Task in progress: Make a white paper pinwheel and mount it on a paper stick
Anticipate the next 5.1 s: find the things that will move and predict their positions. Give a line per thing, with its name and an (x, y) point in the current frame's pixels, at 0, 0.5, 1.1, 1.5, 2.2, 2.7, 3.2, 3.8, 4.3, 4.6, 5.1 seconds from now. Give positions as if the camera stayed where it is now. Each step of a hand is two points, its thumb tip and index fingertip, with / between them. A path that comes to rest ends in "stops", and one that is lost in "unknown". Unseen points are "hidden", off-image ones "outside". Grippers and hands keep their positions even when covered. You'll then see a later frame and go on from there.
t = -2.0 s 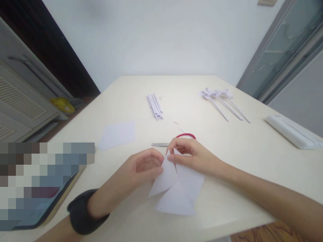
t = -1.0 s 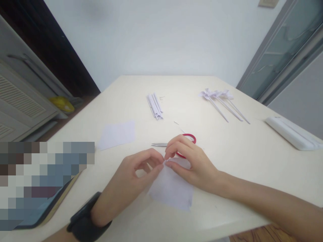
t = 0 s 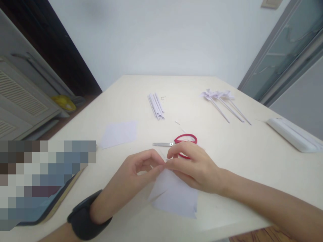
white paper square with diagonal slits: (176, 188) (174, 183) (175, 188) (173, 191) (175, 188) (177, 190) (178, 188) (174, 169) (164, 163) (175, 185) (171, 189)
left hand: (166, 166)/(165, 170) (162, 160)/(161, 166) (166, 166)/(166, 172) (164, 167)/(163, 174) (164, 166)/(167, 172) (167, 169)/(172, 168) (166, 175)/(161, 179) (156, 157)/(154, 163) (145, 140)/(155, 149) (168, 162)/(172, 163) (166, 163)/(166, 167)
right hand: (174, 165)/(167, 167) (177, 161)/(168, 162) (172, 165)/(170, 166) (172, 167)/(170, 169) (174, 168)/(170, 168) (173, 168)/(170, 166) (170, 174)/(169, 164) (183, 139)/(180, 139) (178, 145)/(179, 149) (173, 158)/(172, 158) (173, 163)/(170, 162)

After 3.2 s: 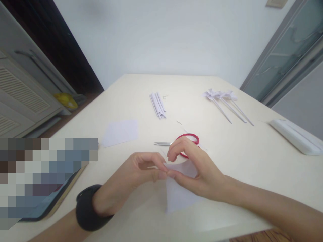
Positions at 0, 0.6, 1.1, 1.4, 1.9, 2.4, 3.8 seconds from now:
white paper square with diagonal slits: (180, 188) (177, 169) (166, 162) (177, 185) (173, 189) (178, 191) (165, 209)
left hand: (168, 174)/(163, 179) (158, 156)/(156, 163) (147, 139)/(157, 148) (170, 162)/(174, 162) (168, 162)/(168, 167) (169, 166)/(170, 174) (160, 188)/(168, 174)
right hand: (172, 174)/(171, 164) (185, 138)/(183, 138) (180, 145)/(182, 149) (175, 158)/(174, 158) (175, 162)/(172, 161) (176, 166)/(169, 166) (175, 176)/(174, 171)

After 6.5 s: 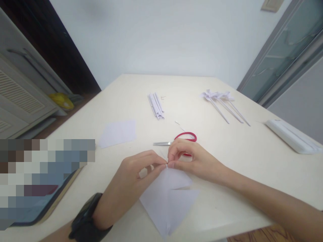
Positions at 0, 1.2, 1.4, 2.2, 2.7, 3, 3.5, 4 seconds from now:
white paper square with diagonal slits: (168, 194) (170, 195) (171, 193) (177, 190) (176, 172) (174, 164) (169, 179) (173, 163)
left hand: (166, 164)/(167, 172) (165, 164)/(169, 172) (165, 168)/(169, 170) (168, 172)/(165, 176) (158, 158)/(155, 163) (157, 157)/(156, 159) (168, 162)/(167, 163) (158, 152)/(160, 154)
right hand: (169, 165)/(172, 165) (171, 170)/(169, 168) (172, 169)/(169, 168) (172, 173)/(168, 167) (178, 149)/(175, 142) (182, 142)/(180, 145) (173, 158)/(172, 158) (183, 138)/(180, 150)

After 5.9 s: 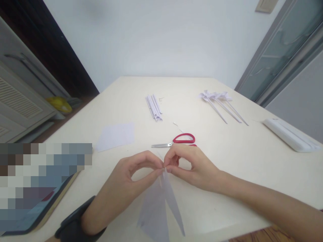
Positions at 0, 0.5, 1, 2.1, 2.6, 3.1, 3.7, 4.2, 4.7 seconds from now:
white paper square with diagonal slits: (159, 207) (146, 190) (141, 198) (141, 196) (142, 202) (142, 202) (142, 202) (140, 199) (143, 205)
red-handled scissors: (173, 145) (173, 146) (171, 142) (164, 158) (164, 158) (163, 159) (168, 162) (168, 158) (167, 161)
left hand: (161, 170)/(162, 171) (147, 152)/(146, 158) (149, 154)/(147, 157) (151, 160)/(153, 160) (150, 160)/(148, 160) (148, 162)/(148, 161) (153, 163)/(152, 165) (149, 160)/(149, 163) (152, 165)/(150, 165)
right hand: (167, 169)/(167, 169) (187, 150)/(188, 150) (176, 161)/(178, 153) (167, 177)/(171, 157) (168, 173)/(171, 157) (169, 174)/(170, 158) (171, 171)/(177, 161) (173, 167)/(178, 157) (170, 173)/(172, 157)

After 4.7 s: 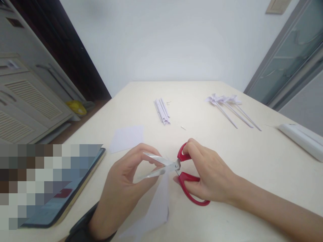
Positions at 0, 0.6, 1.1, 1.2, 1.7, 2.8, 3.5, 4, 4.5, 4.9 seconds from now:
white paper square with diagonal slits: (155, 210) (156, 211) (156, 211) (156, 211) (157, 212) (155, 203) (168, 182) (171, 212) (174, 219) (177, 219)
red-handled scissors: (178, 165) (178, 167) (177, 169) (177, 168) (179, 171) (187, 146) (186, 146) (180, 154) stops
left hand: (163, 169)/(161, 169) (164, 172)/(162, 172) (162, 173)/(164, 172) (162, 172)/(163, 171) (161, 176)/(164, 173) (160, 163)/(158, 168) (159, 157)/(158, 158) (173, 188)/(183, 192) (180, 196)/(192, 197) (182, 194)/(189, 197)
right hand: (180, 178)/(182, 162) (182, 178)/(184, 163) (183, 178)/(186, 166) (182, 179)/(185, 166) (182, 180)/(184, 165) (181, 170)/(189, 161) (183, 174)/(186, 164) (180, 180)/(184, 173) (185, 183)/(184, 173) (185, 183)/(190, 179)

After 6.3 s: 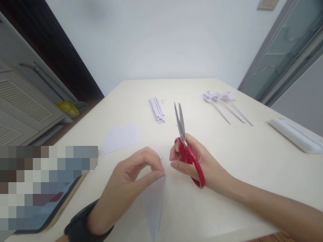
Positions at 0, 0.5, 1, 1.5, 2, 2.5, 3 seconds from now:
white paper square with diagonal slits: (154, 198) (158, 212) (165, 212) (158, 206) (157, 196) stops
red-handled scissors: (184, 142) (182, 165) (184, 166) (183, 165) (170, 162) stops
left hand: (163, 170)/(161, 176) (163, 174)/(161, 176) (161, 172)/(166, 171) (160, 170)/(164, 173) (154, 167)/(154, 169) (154, 166)/(157, 168) (154, 167)/(154, 166)
right hand: (174, 168)/(180, 155) (176, 179)/(177, 164) (180, 179)/(179, 165) (181, 178)/(177, 165) (177, 174)/(175, 159) (179, 170)/(176, 155) (180, 171)/(176, 157)

